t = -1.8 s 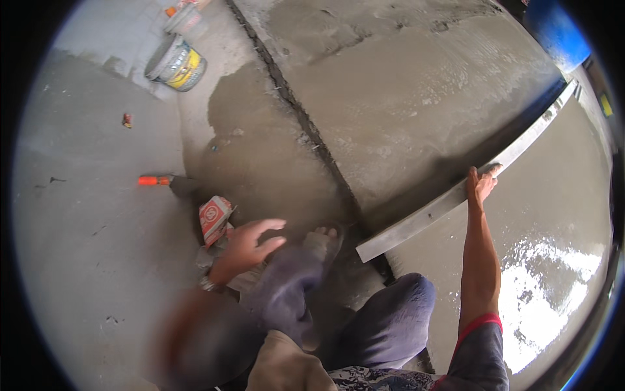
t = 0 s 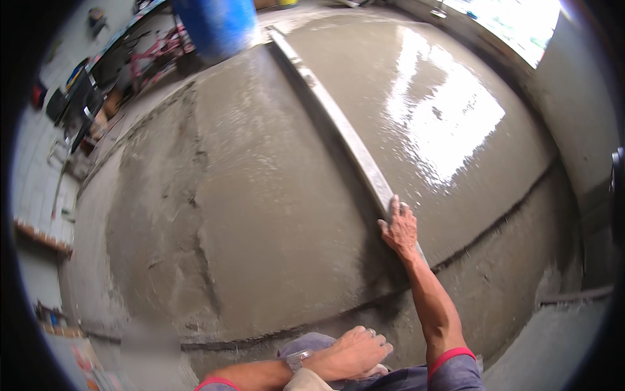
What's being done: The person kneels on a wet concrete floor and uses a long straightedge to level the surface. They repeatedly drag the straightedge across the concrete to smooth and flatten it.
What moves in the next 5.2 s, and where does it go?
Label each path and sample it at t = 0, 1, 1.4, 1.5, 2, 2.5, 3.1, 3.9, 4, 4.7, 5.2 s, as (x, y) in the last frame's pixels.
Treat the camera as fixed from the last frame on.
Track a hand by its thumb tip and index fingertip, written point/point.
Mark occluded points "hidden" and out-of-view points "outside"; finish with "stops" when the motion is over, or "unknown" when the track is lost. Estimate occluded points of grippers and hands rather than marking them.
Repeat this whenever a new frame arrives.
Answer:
long aluminum straightedge: (344, 127) (377, 174) (371, 167) (374, 172) (371, 173) (369, 174) (366, 174) (356, 175) (352, 172) (353, 178) (348, 176)
left hand: (385, 370)/(381, 352) (411, 204)/(399, 201) (401, 192)/(393, 190) (402, 200)/(396, 199) (400, 200)/(394, 200) (398, 201)/(392, 201) (385, 190)/(379, 193) (383, 198)/(378, 198) (379, 195)/(374, 196) (380, 203)/(376, 203) (375, 200)/(371, 201)
right hand: (384, 224)/(400, 197) (418, 288)/(435, 265) (416, 283)/(432, 259) (417, 291)/(432, 268) (417, 292)/(432, 269) (416, 293)/(432, 269) (405, 285)/(420, 262) (403, 292)/(419, 268) (400, 289)/(416, 264) (402, 295)/(417, 271) (399, 294)/(413, 270)

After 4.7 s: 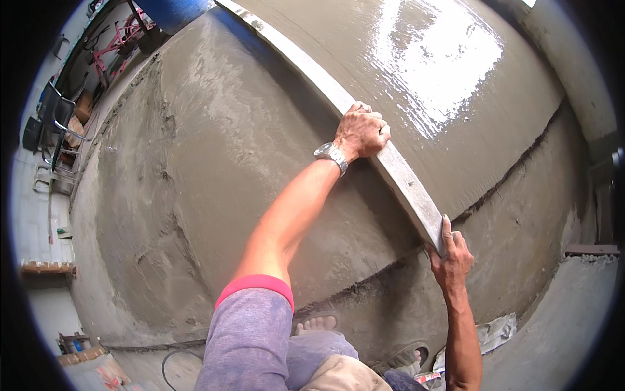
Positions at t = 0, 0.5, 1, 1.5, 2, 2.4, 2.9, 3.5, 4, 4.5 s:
long aluminum straightedge: (343, 102) (335, 100) (327, 102) (326, 107) (326, 113) (320, 112) (318, 116) (305, 114) (309, 117) (311, 122)
left hand: (382, 130)/(377, 131) (376, 127)/(370, 129) (368, 127)/(362, 129) (366, 130)/(361, 132) (363, 133)/(358, 135) (360, 136)/(355, 138) (359, 141)/(354, 143) (347, 139)/(344, 139) (349, 141)/(346, 142) (351, 146)/(347, 146)
right hand: (427, 248)/(444, 215) (423, 246)/(439, 213) (417, 245)/(432, 211) (416, 249)/(430, 216) (413, 256)/(428, 223) (409, 258)/(424, 225) (409, 262)/(424, 229) (399, 258)/(413, 224) (403, 262)/(416, 229) (403, 267)/(416, 233)

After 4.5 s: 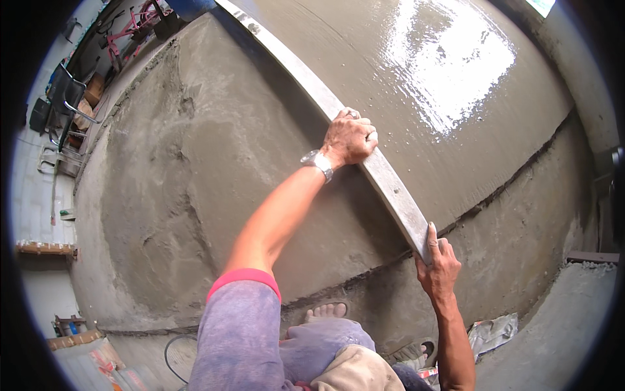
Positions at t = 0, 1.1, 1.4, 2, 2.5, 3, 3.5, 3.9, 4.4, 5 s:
long aluminum straightedge: (335, 109) (324, 109) (316, 105) (322, 110) (310, 107) (312, 112) (311, 113) (304, 112) (296, 113) (298, 125)
left hand: (372, 135)/(367, 136) (363, 135)/(358, 135) (358, 130)/(353, 133) (358, 132)/(353, 136) (349, 129)/(345, 133) (351, 134)/(347, 138) (347, 132)/(343, 137) (342, 132)/(336, 138) (337, 134)/(333, 138) (336, 143)/(330, 148)
right hand: (416, 255)/(431, 222) (411, 253)/(424, 220) (407, 249)/(420, 214) (408, 252)/(421, 218) (401, 249)/(414, 214) (402, 254)/(415, 219) (400, 254)/(412, 220) (395, 253)/(407, 218) (393, 253)/(403, 217) (390, 267)/(399, 230)

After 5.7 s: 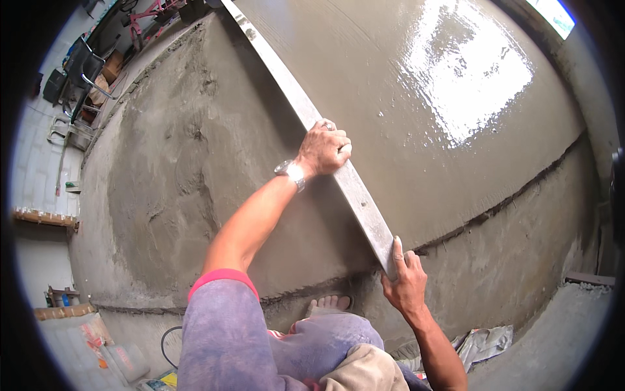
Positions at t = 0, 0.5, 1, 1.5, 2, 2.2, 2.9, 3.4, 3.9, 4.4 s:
long aluminum straightedge: (312, 119) (306, 84) (372, 84) (426, 84) (443, 62) (462, 79) (471, 84) (470, 84) (455, 73) (457, 78)
left hand: (346, 144)/(339, 149) (349, 111)/(335, 113) (403, 112)/(392, 112) (447, 98)/(436, 100) (469, 88)/(472, 74) (415, 105)/(421, 93) (299, 253)/(293, 233) (405, 375)/(406, 351) (408, 361)/(388, 339) (414, 359)/(396, 337)
right hand: (385, 273)/(397, 236) (410, 279)/(427, 229) (443, 280)/(460, 237) (473, 256)/(490, 215) (522, 224)/(530, 186) (530, 214)/(535, 177) (519, 178)/(531, 155) (486, 141)/(498, 117) (491, 148)/(499, 123) (486, 146)/(495, 119)

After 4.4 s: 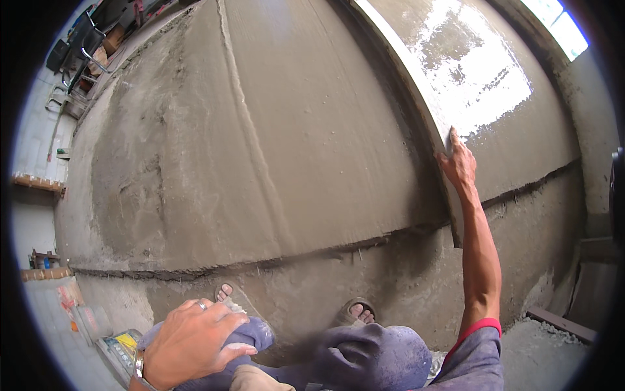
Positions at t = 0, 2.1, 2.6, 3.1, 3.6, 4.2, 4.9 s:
long aluminum straightedge: (412, 76) (391, 69) (383, 72) (394, 87) (386, 84) (374, 81) (368, 81)
left hand: (254, 353)/(242, 325) outside (273, 375)/(278, 333) (262, 367)/(266, 327) (259, 368)/(262, 328) (261, 364)/(263, 323) (263, 354)/(264, 315)
right hand: (438, 153)/(454, 126) (424, 155)/(438, 125) (417, 160)/(433, 130) (412, 162)/(430, 131) (404, 158)/(423, 128) (396, 164)/(414, 132) (390, 158)/(407, 126)

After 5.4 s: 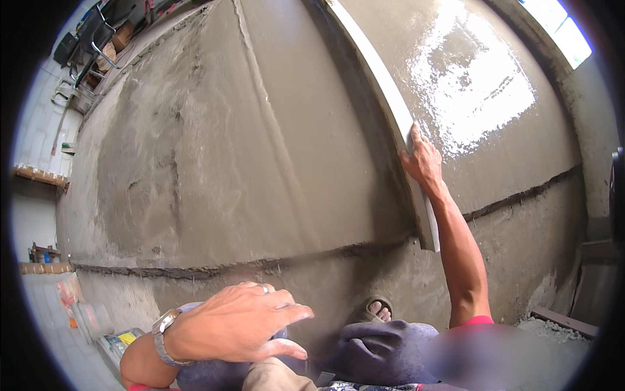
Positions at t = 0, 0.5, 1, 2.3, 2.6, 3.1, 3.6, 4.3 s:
long aluminum straightedge: (383, 80) (379, 82) (376, 76) (382, 75) (394, 85) stops
left hand: (300, 353)/(300, 315) (292, 364)/(295, 323) (288, 366)/(288, 328) (394, 102)/(400, 102) (407, 110)/(409, 109) (414, 116)/(416, 115) (402, 124)/(419, 114) (401, 124)/(415, 114)
right hand: (404, 155)/(420, 126) (401, 160)/(419, 128) (401, 160)/(406, 123) (422, 241)/(448, 209) (427, 241)/(452, 211) (430, 234)/(453, 204) stops

